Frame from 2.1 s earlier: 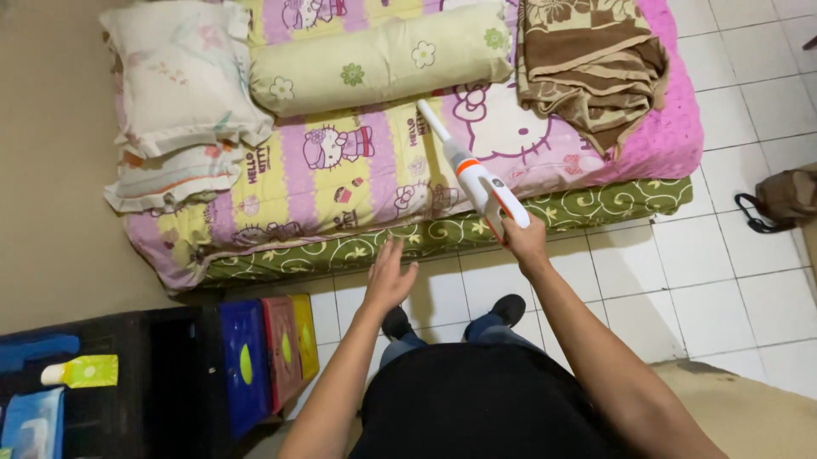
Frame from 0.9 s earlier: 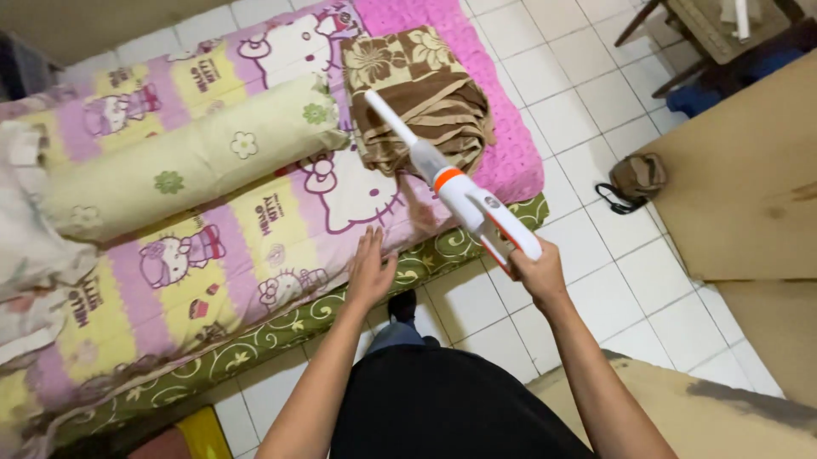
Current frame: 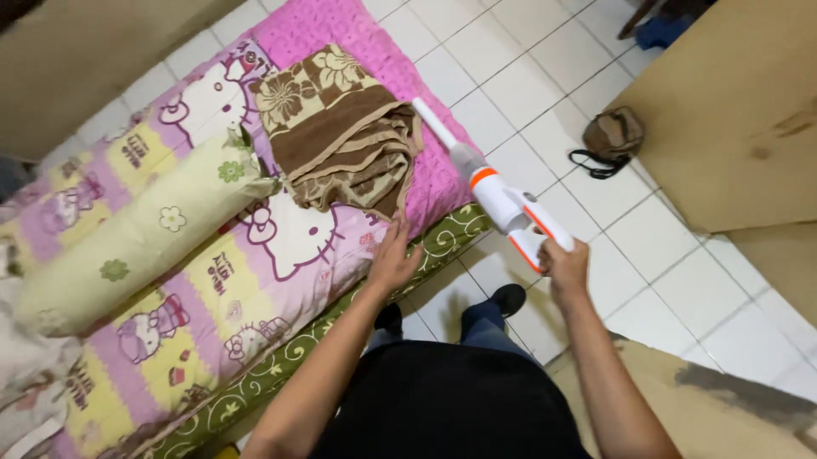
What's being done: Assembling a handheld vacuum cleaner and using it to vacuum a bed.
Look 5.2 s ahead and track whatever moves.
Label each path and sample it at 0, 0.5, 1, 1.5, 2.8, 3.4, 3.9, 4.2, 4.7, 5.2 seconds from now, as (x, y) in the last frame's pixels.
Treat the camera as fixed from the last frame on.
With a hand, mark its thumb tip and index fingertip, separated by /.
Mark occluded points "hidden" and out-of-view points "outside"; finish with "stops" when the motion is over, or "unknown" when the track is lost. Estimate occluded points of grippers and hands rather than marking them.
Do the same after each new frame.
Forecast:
white and orange handheld vacuum: (492, 190) (578, 178) (590, 126) (573, 86) outside outside outside outside outside outside
left hand: (419, 248)/(403, 217) (530, 214)/(513, 187) (562, 159)/(539, 143) (560, 121)/(533, 112) (531, 42)/(502, 49) outside outside outside outside outside
right hand: (545, 243)/(537, 234) (615, 204)/(609, 205) (632, 141)/(633, 147) (611, 89)/(608, 98) outside outside outside outside outside outside

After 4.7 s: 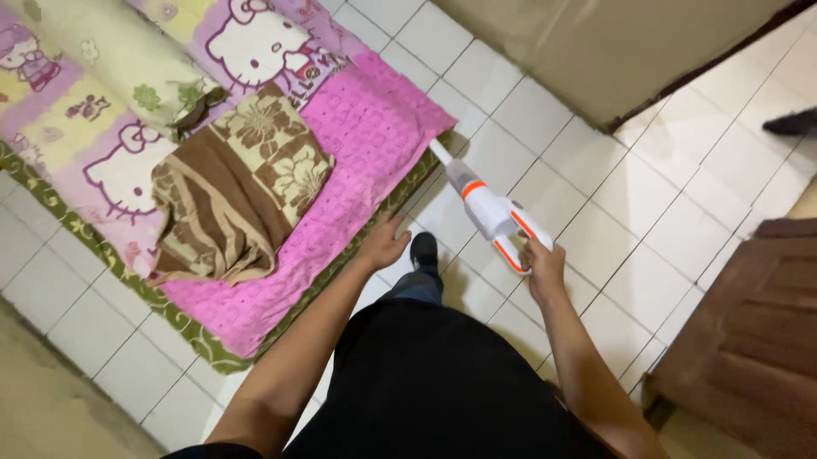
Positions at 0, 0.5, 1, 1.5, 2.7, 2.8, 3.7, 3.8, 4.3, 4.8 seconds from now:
white and orange handheld vacuum: (483, 203) (502, 177) (575, 186) (620, 185) (466, 89) (470, 81) (481, 4) outside outside outside
left hand: (405, 232)/(399, 212) (461, 195)/(453, 178) (498, 227)/(485, 210) (523, 221)/(505, 203) (448, 182)/(423, 171) (451, 178)/(424, 170) (484, 95)/(454, 95) (476, 82)/(448, 84) (444, 40)/(413, 42) outside
right hand: (528, 241)/(521, 234) (559, 212)/(549, 206) (645, 219)/(628, 213) (695, 218)/(679, 213) (510, 113)/(501, 110) (512, 103)/(504, 101) (525, 16)/(514, 19) (516, 2)/(505, 5) outside outside

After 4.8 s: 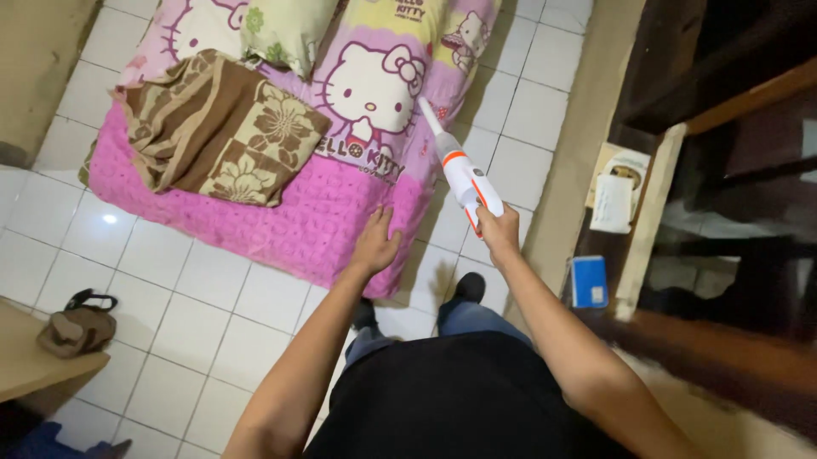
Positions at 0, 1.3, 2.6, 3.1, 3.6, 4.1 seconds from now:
white and orange handheld vacuum: (458, 170) outside outside outside outside outside
left hand: (399, 234)/(388, 209) (429, 40)/(418, 21) outside outside outside outside
right hand: (480, 210)/(477, 202) (512, 4)/(510, 8) outside outside outside outside

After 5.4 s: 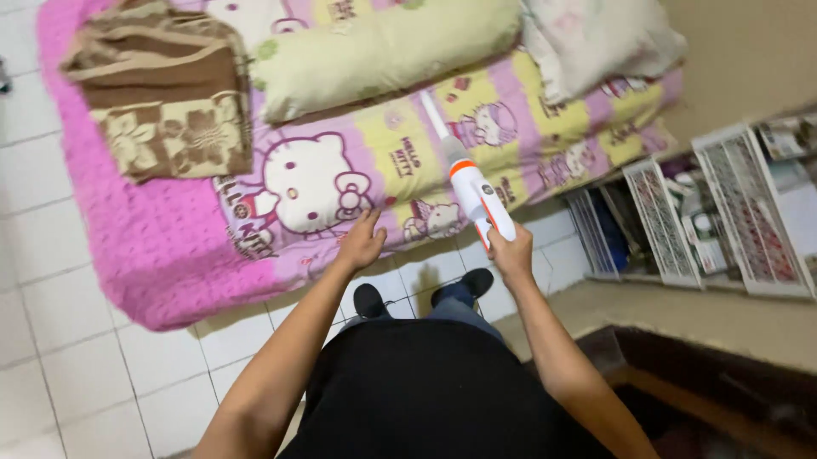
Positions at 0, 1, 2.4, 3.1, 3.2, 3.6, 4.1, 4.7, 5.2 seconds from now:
white and orange handheld vacuum: (468, 179) (419, 163) (202, 243) (120, 236) (98, 226) (28, 172) outside outside outside
left hand: (384, 231)/(377, 210) (377, 248)/(358, 237) (264, 353)/(241, 354) (188, 358)/(166, 358) (164, 357)/(142, 354) (60, 340)/(41, 335) outside outside outside
right hand: (491, 230)/(487, 222) (471, 185)/(470, 183) (262, 235)/(268, 234) (184, 236)/(191, 236) (160, 230)/(165, 228) (86, 195)/(91, 192) (52, 197)/(60, 194) outside/(5, 229) outside

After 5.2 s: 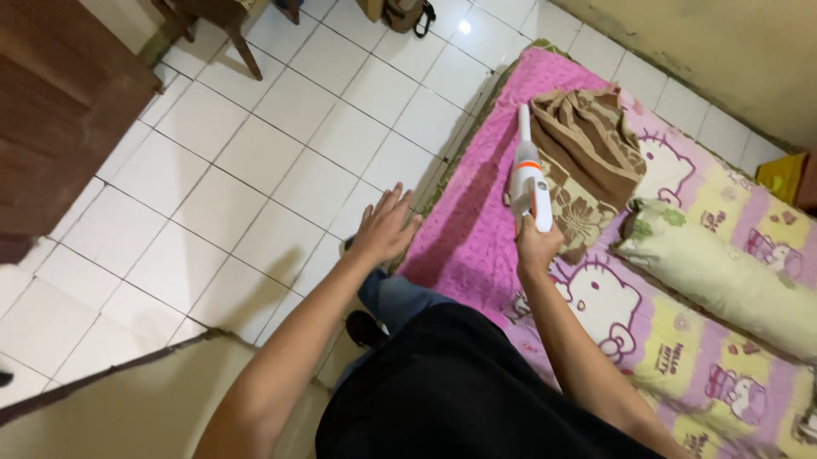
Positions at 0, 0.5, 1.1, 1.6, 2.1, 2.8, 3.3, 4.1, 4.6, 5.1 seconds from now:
white and orange handheld vacuum: (527, 175) (529, 100) (543, 54) (556, 5) outside outside outside outside outside outside
left hand: (418, 216)/(407, 187) (410, 121)/(405, 96) (447, 74)/(451, 53) (454, 10)/outside outside outside outside outside outside outside
right hand: (527, 215)/(529, 214) (510, 140)/(514, 138) (521, 90)/(522, 96) (542, 34)/(542, 39) (533, 14)/(534, 21) outside outside outside outside outside

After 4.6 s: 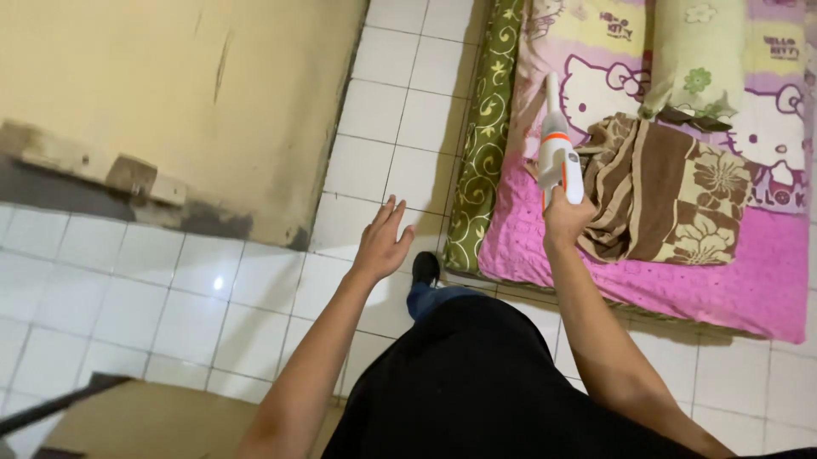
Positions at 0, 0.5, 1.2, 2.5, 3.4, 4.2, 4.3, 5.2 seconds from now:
white and orange handheld vacuum: (555, 149) (544, 108) (516, 66) outside outside outside outside outside
left hand: (411, 229)/(402, 201) (398, 171)/(395, 149) (385, 96)/(391, 78) outside outside outside outside outside
right hand: (557, 185)/(557, 189) (543, 148)/(542, 151) (517, 104)/(519, 107) outside outside outside outside outside

